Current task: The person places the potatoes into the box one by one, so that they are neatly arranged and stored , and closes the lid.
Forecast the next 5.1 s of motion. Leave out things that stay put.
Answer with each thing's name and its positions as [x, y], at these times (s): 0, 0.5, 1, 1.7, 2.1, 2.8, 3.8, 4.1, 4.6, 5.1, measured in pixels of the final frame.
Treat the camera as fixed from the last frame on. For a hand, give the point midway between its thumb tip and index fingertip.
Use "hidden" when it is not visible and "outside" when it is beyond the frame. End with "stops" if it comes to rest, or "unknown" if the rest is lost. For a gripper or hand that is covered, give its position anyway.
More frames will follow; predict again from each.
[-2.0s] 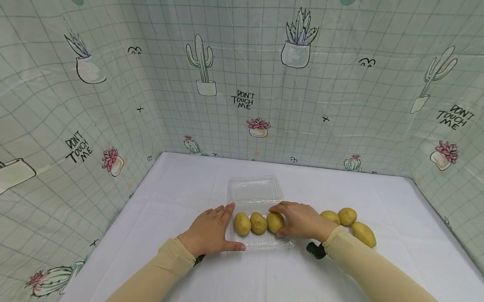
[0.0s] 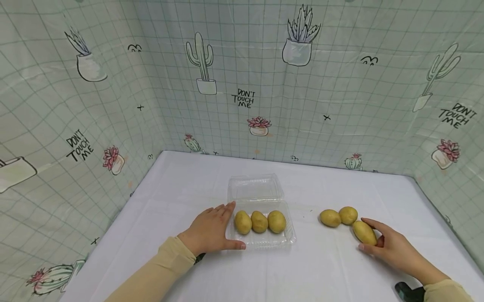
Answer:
long yellow potato: [365, 233] [364, 233] [364, 233] [364, 233] [364, 232] [364, 234] [342, 223] [313, 217] [280, 217] [262, 225]
right hand: [359, 231] [359, 231] [358, 231] [358, 231] [357, 231] [358, 232] [337, 221] [309, 216] [278, 216] [260, 224]

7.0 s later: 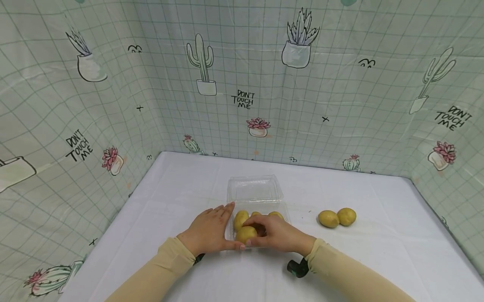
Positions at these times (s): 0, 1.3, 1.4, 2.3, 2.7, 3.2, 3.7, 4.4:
right hand: [246, 233] [245, 233] [246, 233] [249, 229] [263, 224] [304, 211] [331, 213] [329, 217]

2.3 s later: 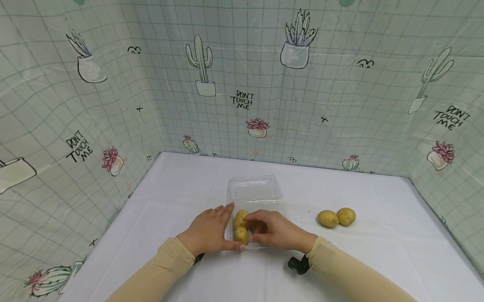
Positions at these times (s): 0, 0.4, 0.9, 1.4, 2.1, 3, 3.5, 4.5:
right hand: [248, 229] [263, 224] [303, 211] [330, 213] [329, 217] [325, 220] [322, 222] [319, 221]

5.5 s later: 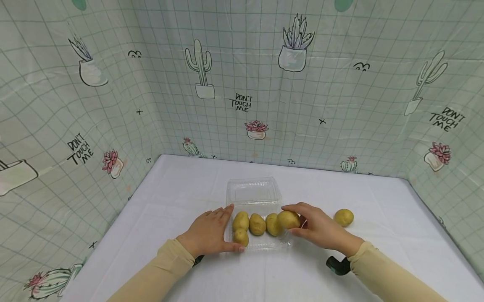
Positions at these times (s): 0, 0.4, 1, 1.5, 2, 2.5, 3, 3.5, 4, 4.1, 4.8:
oval yellow potato: [289, 220] [273, 225] [265, 231] [262, 232] [262, 233] [261, 233] [257, 237] stops
right hand: [287, 219] [271, 224] [264, 231] [261, 231] [261, 231] [259, 232] [258, 232] [260, 232] [267, 227] [271, 225] [305, 222]

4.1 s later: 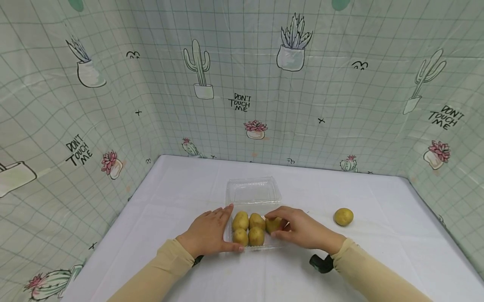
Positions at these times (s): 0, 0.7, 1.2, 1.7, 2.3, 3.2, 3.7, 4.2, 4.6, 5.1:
round yellow potato: [343, 217] [343, 217] [343, 217] [343, 217] [343, 217] [344, 218] [343, 218] [338, 218] [329, 215] [310, 214]
right hand: [270, 225] [304, 221] [337, 212] [349, 213] [342, 215] [340, 216] [339, 216] [334, 215] [326, 214] [308, 213]

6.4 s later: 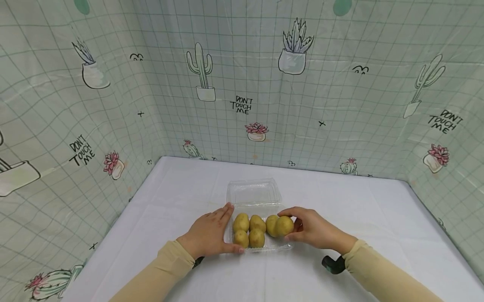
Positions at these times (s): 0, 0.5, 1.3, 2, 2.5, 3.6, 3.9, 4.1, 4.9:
round yellow potato: [284, 226] [281, 231] [280, 235] stops
right hand: [283, 226] [279, 230] [277, 235] [275, 235] [275, 235] [276, 235] [277, 235] [277, 235] [281, 230]

